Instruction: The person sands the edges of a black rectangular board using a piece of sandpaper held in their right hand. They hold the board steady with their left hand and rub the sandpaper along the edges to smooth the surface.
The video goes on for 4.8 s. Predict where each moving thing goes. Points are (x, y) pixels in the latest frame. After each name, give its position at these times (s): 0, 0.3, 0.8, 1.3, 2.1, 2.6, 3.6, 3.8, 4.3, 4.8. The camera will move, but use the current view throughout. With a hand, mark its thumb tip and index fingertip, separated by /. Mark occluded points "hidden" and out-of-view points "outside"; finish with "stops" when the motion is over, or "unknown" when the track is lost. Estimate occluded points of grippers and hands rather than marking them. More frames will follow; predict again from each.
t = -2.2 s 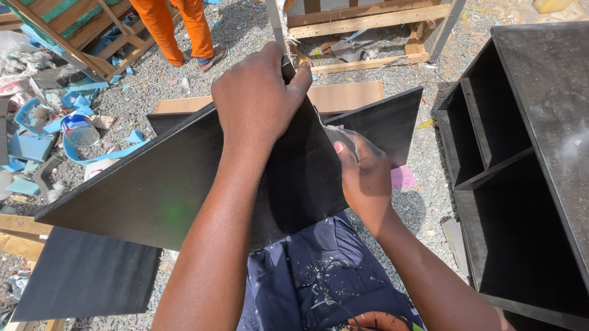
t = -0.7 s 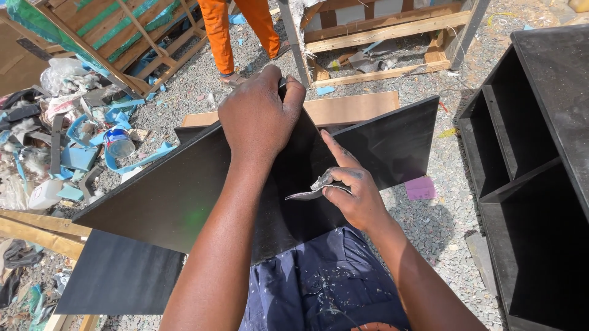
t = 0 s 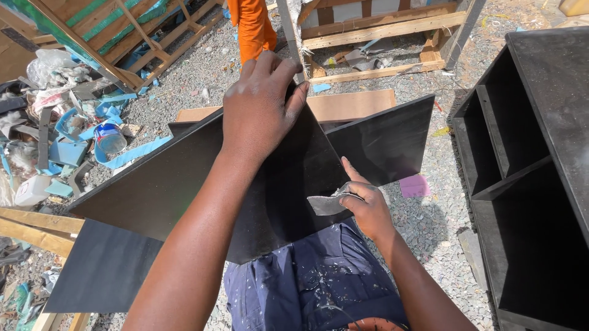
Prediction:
black rectangular board: (216, 179) (250, 192) (225, 165) (235, 159) (229, 167) (231, 165) (225, 165) (221, 167) (222, 171) (224, 165)
piece of gray sandpaper: (329, 202) (326, 210) (344, 222) (389, 192) (347, 174) (342, 164) (368, 202) (364, 202) (356, 194) (363, 202)
left hand: (306, 82)/(296, 72) (316, 120)/(303, 105) (329, 160)/(316, 140) (333, 158)/(313, 138) (330, 162)/(319, 142) (325, 158)/(320, 128) (323, 161)/(316, 136) (324, 160)/(316, 138) (325, 161)/(317, 139) (323, 156)/(314, 135)
right hand: (342, 200)/(333, 188) (337, 206)/(331, 198) (355, 214)/(352, 189) (398, 189)/(409, 190) (359, 185)/(359, 182) (339, 158)/(334, 155) (375, 204)/(378, 201) (369, 208)/(373, 205) (362, 199)/(361, 196) (369, 208)/(372, 204)

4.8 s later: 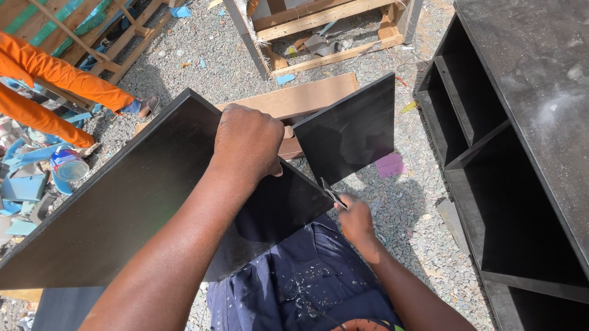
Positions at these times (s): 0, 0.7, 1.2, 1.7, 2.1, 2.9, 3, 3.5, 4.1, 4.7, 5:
black rectangular board: (161, 193) (153, 197) (158, 191) (159, 196) (168, 198) (153, 216) (149, 224) (157, 239) (165, 240) (158, 240) (153, 245)
piece of gray sandpaper: (333, 195) (365, 215) (321, 187) (318, 187) (304, 178) (299, 170) (298, 174) (279, 189) (239, 159) (261, 156) (284, 169)
left hand: (275, 162)/(260, 142) (268, 164)/(258, 150) (266, 158)/(259, 145) (276, 166)/(261, 142) (275, 165)/(263, 142) (270, 164)/(267, 162) (265, 170)/(261, 169) (192, 178)/(132, 176) (229, 177)/(164, 169) (259, 174)/(203, 164) (264, 167)/(206, 161)
right hand: (340, 201)/(343, 195) (368, 224)/(371, 219) (328, 193)/(329, 185) (322, 192)/(326, 186) (313, 187)/(313, 184) (279, 176)/(287, 163) (278, 180)/(285, 167) (270, 200)/(271, 182) (248, 181)/(249, 171) (265, 167)/(268, 175) (280, 178)/(278, 176)

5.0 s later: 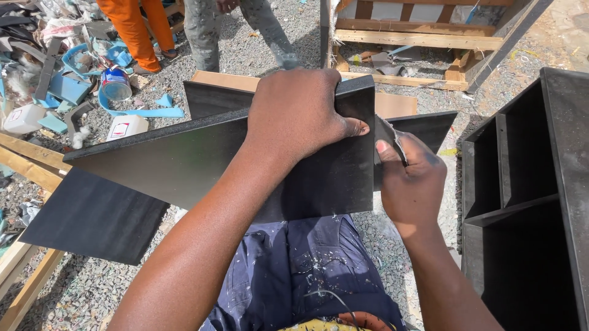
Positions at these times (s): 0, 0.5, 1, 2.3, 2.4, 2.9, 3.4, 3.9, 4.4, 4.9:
black rectangular board: (244, 161) (245, 160) (310, 148) (267, 179) (259, 182) (272, 165) (270, 158) (264, 161) (260, 158) (286, 153)
piece of gray sandpaper: (388, 138) (398, 60) (491, 62) (384, 193) (379, 193) (376, 193) (374, 205) (337, 195) (392, 217) (374, 202)
left hand: (367, 132)/(319, 107) (380, 112)/(373, 89) (274, 91)/(222, 81) (375, 140)/(293, 130) (357, 134)/(275, 132) (357, 117)/(322, 101) (350, 119)/(314, 105) (340, 127)/(319, 119) (372, 136)/(337, 123) (363, 123)/(317, 113)
right hand: (385, 143)/(376, 143) (418, 81)/(415, 92) (502, 82)/(496, 71) (390, 209)/(385, 208) (386, 208)/(381, 206) (378, 206)/(380, 203) (379, 214)/(375, 219) (350, 217)/(341, 202) (405, 224)/(401, 220) (375, 208)/(384, 207)

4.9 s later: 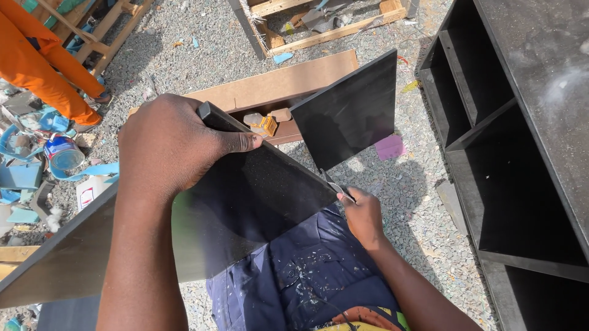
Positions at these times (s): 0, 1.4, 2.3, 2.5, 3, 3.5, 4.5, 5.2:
black rectangular board: (179, 216) (201, 202) (190, 202) (190, 201) (173, 214) (165, 217) (159, 219) (165, 217)
piece of gray sandpaper: (338, 188) (343, 189) (328, 186) (313, 173) (274, 156) (279, 156) (280, 158) (291, 164)
left hand: (257, 143)/(201, 154) (250, 136)/(176, 147) (245, 137)/(193, 151) (248, 140)/(188, 149) (251, 148)/(230, 144) (249, 150)/(203, 151) (243, 153)/(222, 146) (239, 154)/(211, 152)
right hand: (339, 194)/(350, 187) (344, 195)/(351, 190) (339, 197)/(333, 194) (326, 189)/(314, 178) (301, 178)/(288, 176) (291, 167)/(288, 165) (294, 167)/(289, 171) (303, 173)/(314, 186)

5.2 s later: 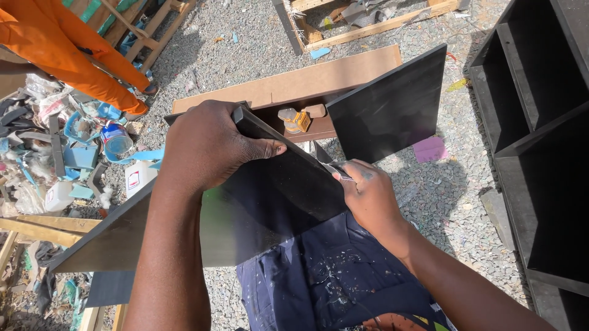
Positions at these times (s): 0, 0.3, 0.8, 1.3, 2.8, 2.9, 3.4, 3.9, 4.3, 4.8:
black rectangular board: (210, 207) (212, 207) (226, 208) (215, 219) (178, 232) (179, 231) (182, 232) (183, 233) (193, 225) (176, 233)
piece of gray sandpaper: (330, 163) (308, 147) (352, 174) (321, 162) (256, 123) (287, 146) (255, 132) (338, 175) (340, 178) (291, 153)
left hand: (282, 150)/(255, 147) (279, 149)/(251, 141) (289, 144)/(269, 138) (287, 154)/(267, 147) (277, 161)/(251, 135) (278, 161)/(252, 135) (271, 164)/(246, 136) (275, 163)/(247, 139) (277, 169)/(257, 151) (280, 164)/(255, 136)
right hand: (342, 172)/(353, 187) (320, 164)/(314, 158) (358, 183)/(353, 179) (339, 176)/(323, 169) (256, 128)/(269, 148) (286, 150)/(296, 163) (256, 132)/(271, 153) (338, 177)/(346, 175) (340, 182)/(333, 175) (295, 154)/(293, 169)

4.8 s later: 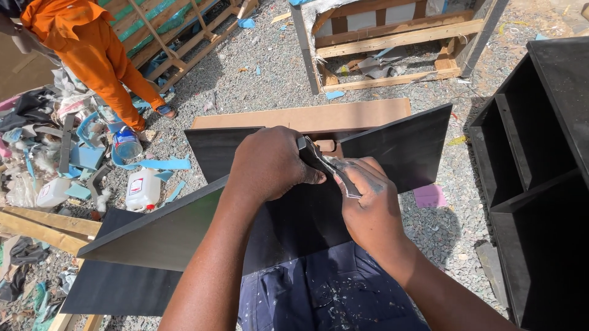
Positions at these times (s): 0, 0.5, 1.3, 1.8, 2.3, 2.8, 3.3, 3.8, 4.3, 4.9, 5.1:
black rectangular board: (221, 225) (218, 230) (203, 250) (206, 248) (211, 242) (202, 245) (200, 252) (200, 252) (216, 247) (245, 230) (223, 229)
piece of gray sandpaper: (333, 169) (339, 136) (343, 143) (345, 142) (365, 164) (346, 166) (327, 140) (351, 195) (359, 198) (305, 205) (296, 206)
left hand: (322, 177)/(300, 152) (334, 165)/(314, 148) (319, 164)/(311, 147) (320, 157)/(314, 146) (333, 159)/(328, 144) (314, 166)/(304, 151) (323, 168)/(304, 176) (313, 175)/(299, 155) (320, 175)/(306, 154) (319, 157)/(306, 144) (305, 164)/(296, 151)
right hand: (337, 170)/(333, 183) (340, 140)/(345, 152) (353, 150)/(359, 146) (357, 149)/(363, 168) (360, 161)/(366, 171) (343, 169)/(352, 175) (336, 154)/(338, 154) (351, 198)/(353, 202) (359, 203)/(360, 202) (317, 201)/(318, 206) (301, 205)/(308, 207)

